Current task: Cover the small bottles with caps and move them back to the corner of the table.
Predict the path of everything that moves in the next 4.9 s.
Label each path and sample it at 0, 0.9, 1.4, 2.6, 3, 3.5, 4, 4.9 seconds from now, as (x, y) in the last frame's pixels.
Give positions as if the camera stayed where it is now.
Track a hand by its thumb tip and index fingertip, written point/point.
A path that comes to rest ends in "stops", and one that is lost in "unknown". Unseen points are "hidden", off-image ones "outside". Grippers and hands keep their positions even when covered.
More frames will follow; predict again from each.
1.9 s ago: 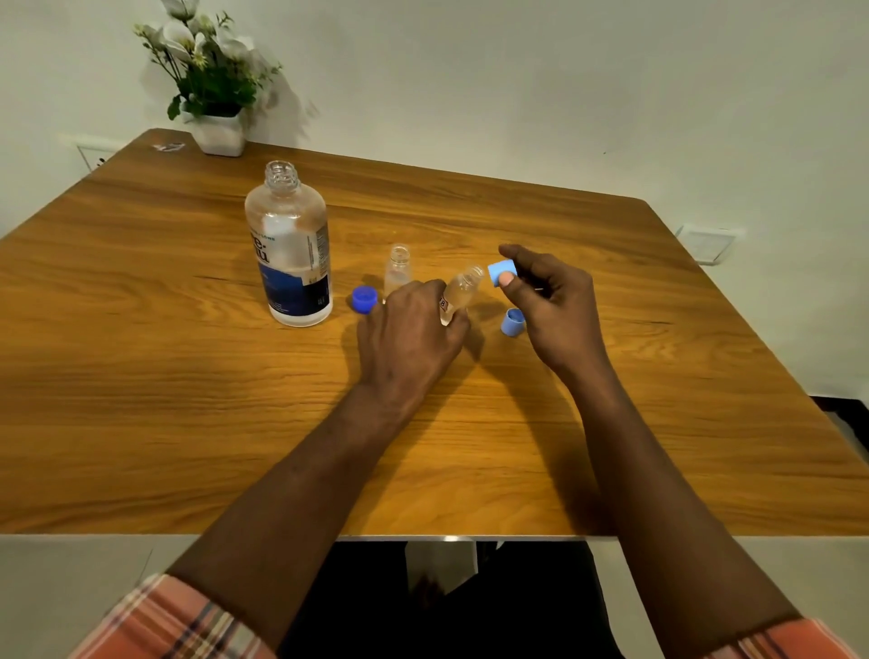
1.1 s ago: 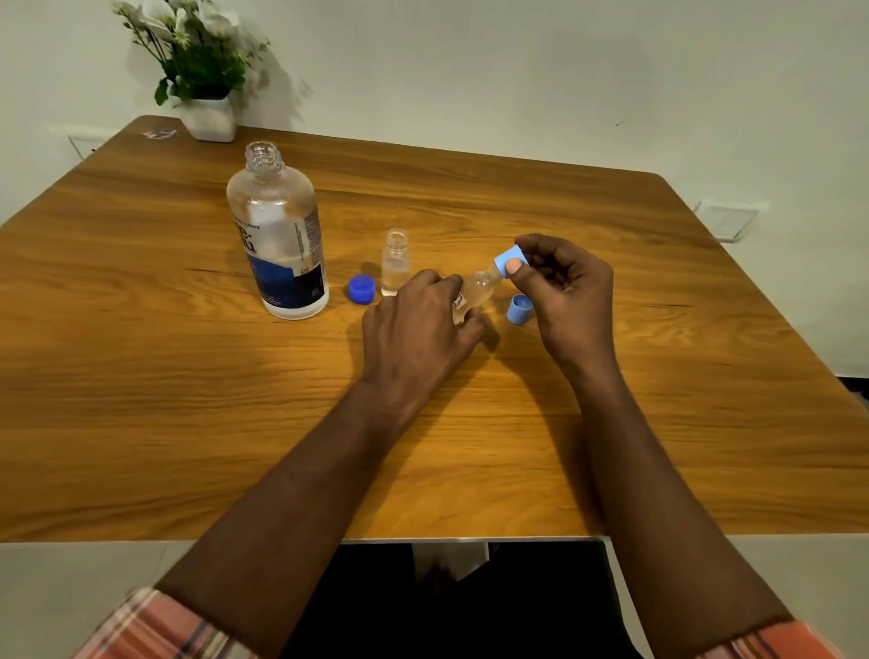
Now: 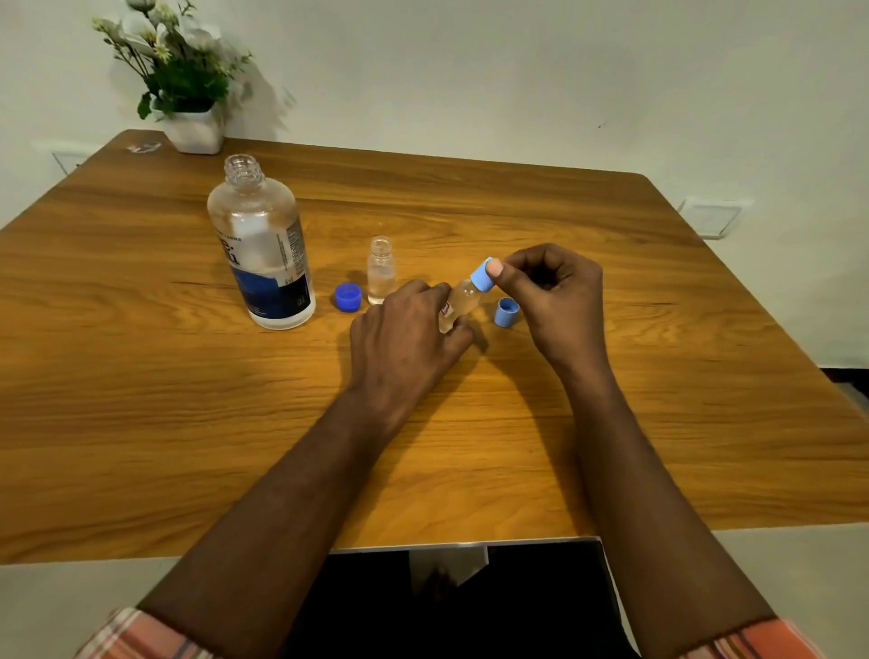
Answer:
light blue cap: (485, 274) (486, 274) (488, 279) (487, 279) (487, 277) (480, 268) (479, 252) (474, 254)
left hand: (471, 312)/(448, 300) (470, 311)/(450, 298) (473, 313)/(452, 295) (471, 313)/(453, 297) (474, 310)/(455, 306) (467, 311)/(457, 306) (461, 303)/(443, 297) (393, 284)/(369, 282)
right hand: (493, 258)/(497, 268) (494, 273)/(496, 247) (486, 272)/(493, 251) (496, 282)/(491, 255) (490, 278)/(492, 251) (455, 306)/(475, 252) (455, 280)/(476, 245) (525, 329)/(532, 288)

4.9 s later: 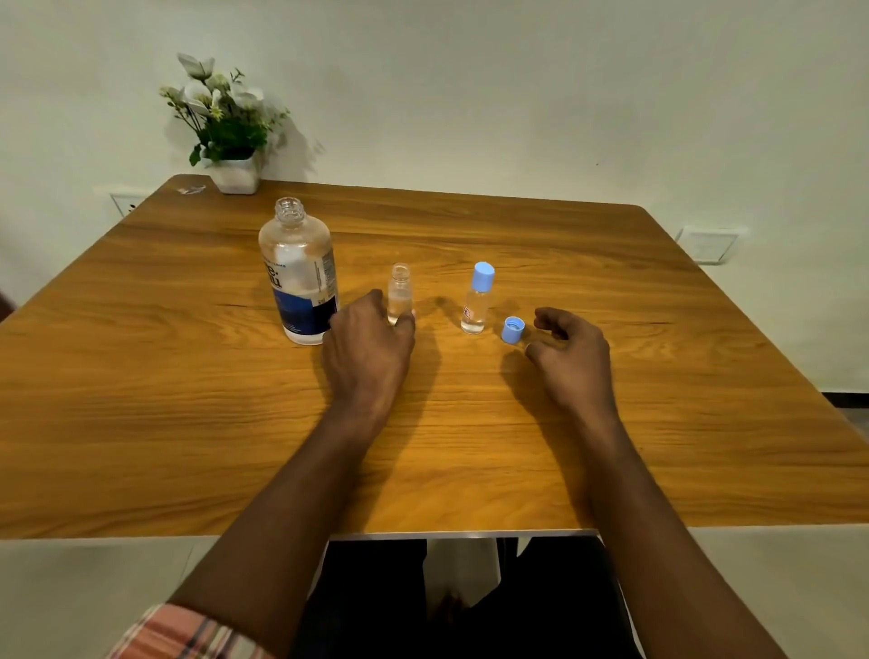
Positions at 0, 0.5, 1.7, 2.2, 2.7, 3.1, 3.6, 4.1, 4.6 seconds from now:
small clear bottle: (399, 294) (401, 291) (463, 361) (472, 368) stops
light blue cap: (512, 329) (512, 329) (522, 344) (509, 340) (505, 350) (505, 347) (495, 342) stops
left hand: (412, 305)/(390, 303) (414, 302)/(393, 290) (467, 375)/(461, 341) (475, 385)/(469, 345) (479, 389)/(472, 346) (478, 387)/(470, 343) (480, 384)/(475, 354) stops
right hand: (530, 345)/(536, 308) (520, 348)/(531, 310) (520, 357)/(519, 326) (519, 350)/(506, 315) (496, 338)/(502, 345) (504, 351)/(501, 331) (504, 343)/(487, 317) (498, 338)/(497, 326) (498, 331)/(498, 322)

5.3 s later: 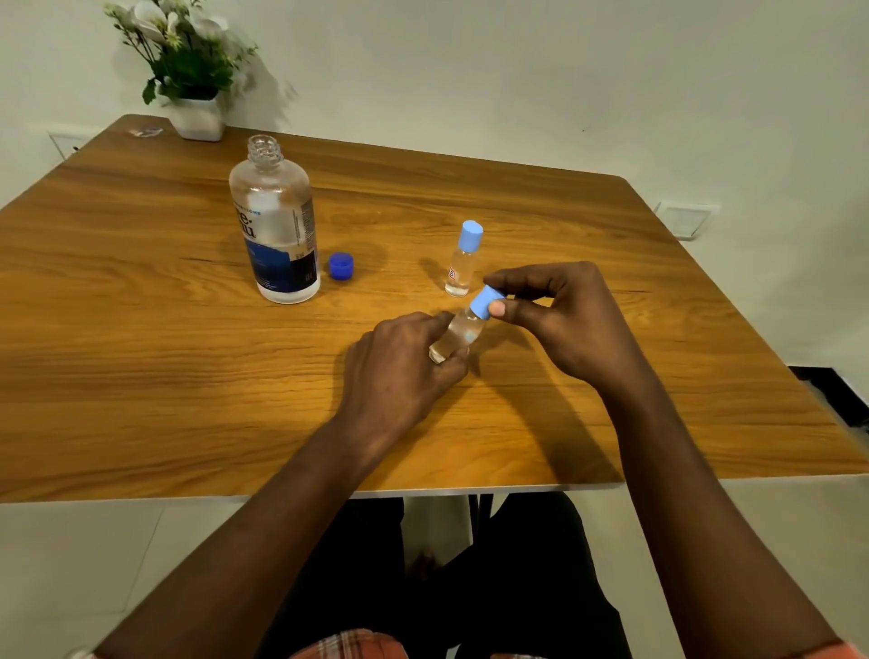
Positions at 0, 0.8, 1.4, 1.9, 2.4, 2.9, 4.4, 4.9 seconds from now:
small clear bottle: (458, 336) (486, 315) (501, 276) stops
light blue cap: (486, 302) (500, 277) (514, 241) stops
dark blue cap: (341, 265) (341, 265) (341, 265) (341, 265) (341, 265) (338, 262) (256, 134) (258, 137)
left hand: (467, 346)/(457, 311) (467, 330)/(450, 310) (456, 290)/(446, 281) (425, 298)/(408, 276) (287, 300)/(274, 280) (279, 282)/(246, 269) (298, 261)/(242, 222) (298, 262)/(240, 221)
right hand: (490, 305)/(484, 276) (475, 321)/(480, 308) (493, 279)/(500, 267) (521, 295)/(517, 300) (355, 278)/(368, 252) (322, 267)/(348, 247) (247, 142)/(250, 118) (264, 133)/(231, 105)

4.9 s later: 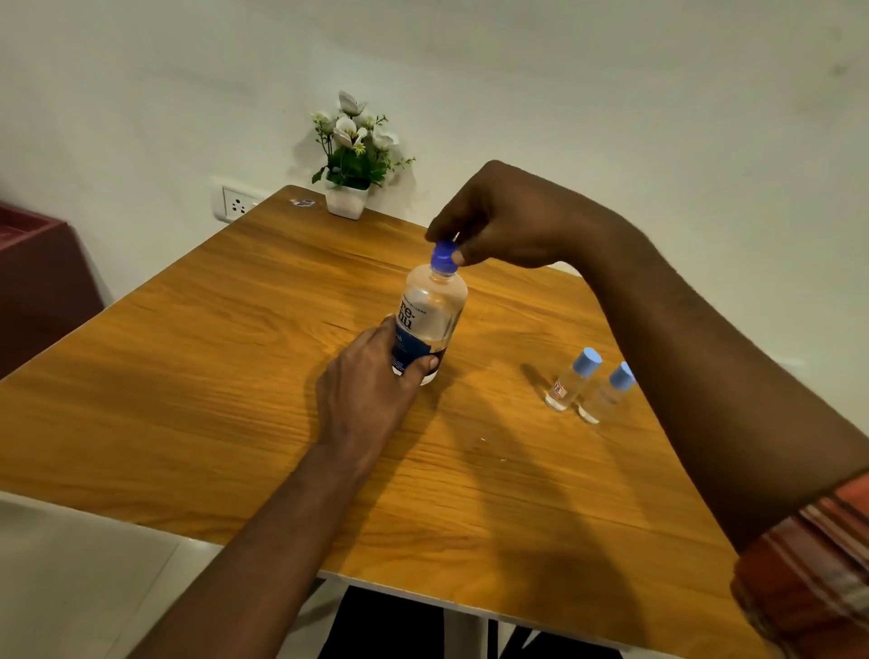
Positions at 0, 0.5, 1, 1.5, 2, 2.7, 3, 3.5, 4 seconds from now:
small clear bottle: (600, 402) (600, 402) (600, 402) (600, 402) (600, 402) (600, 402) (600, 402) (612, 414) (736, 443)
light blue cap: (622, 376) (622, 376) (622, 376) (622, 376) (622, 376) (622, 376) (622, 376) (633, 388) (770, 421)
left hand: (432, 355)/(391, 308) (431, 356)/(392, 311) (431, 357)/(394, 313) (432, 355)/(392, 309) (431, 359)/(392, 318) (561, 435)/(554, 417) (582, 433)/(571, 410) (595, 446)/(584, 437) (683, 450)/(671, 424)
right hand: (451, 256)/(428, 229) (412, 258)/(448, 231) (435, 257)/(434, 244) (413, 243)/(463, 225) (484, 213)/(533, 280) (638, 427)/(639, 415) (593, 421)/(619, 398) (594, 420)/(608, 402) (710, 445)/(732, 434)

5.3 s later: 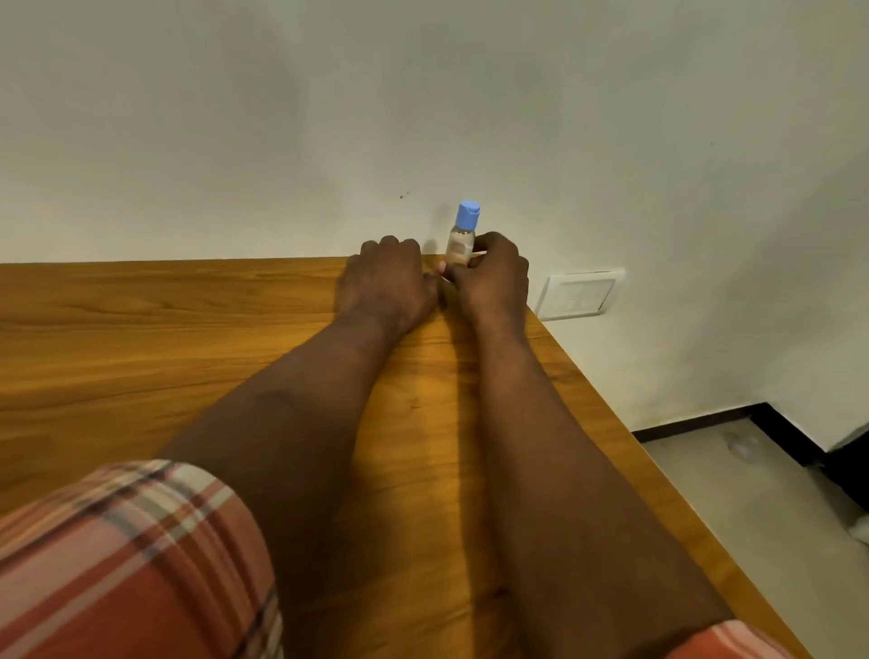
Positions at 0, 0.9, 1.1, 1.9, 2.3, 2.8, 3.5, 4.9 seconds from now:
small clear bottle: outside outside outside outside outside outside (421, 374) (411, 253)
light blue cap: hidden hidden hidden hidden hidden outside (436, 321) (414, 212)
left hand: (436, 267)/(409, 259) (433, 368)/(416, 363) (449, 507)/(428, 493) unknown
right hand: (439, 258)/(466, 247) (465, 351)/(500, 319) (467, 454)/(506, 409) outside outside outside (390, 381)/(413, 368) (416, 268)/(421, 275)

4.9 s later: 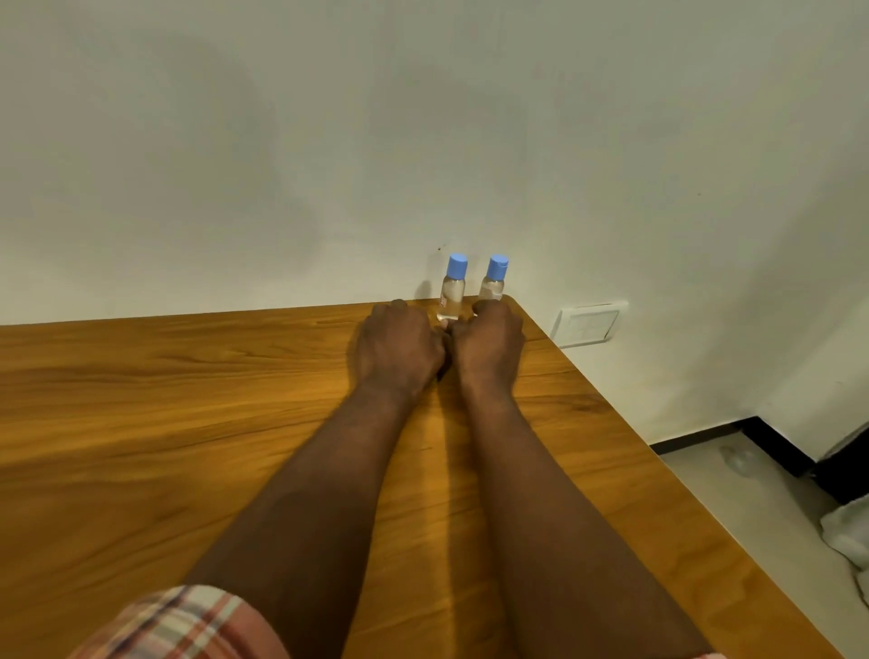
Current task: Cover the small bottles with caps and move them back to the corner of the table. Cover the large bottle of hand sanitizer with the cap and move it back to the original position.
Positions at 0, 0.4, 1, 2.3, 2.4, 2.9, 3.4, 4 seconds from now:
left hand: (433, 322)/(416, 339) (427, 384)/(407, 402) outside unknown
right hand: (456, 313)/(460, 318) (442, 378)/(451, 364) outside/(312, 650) unknown

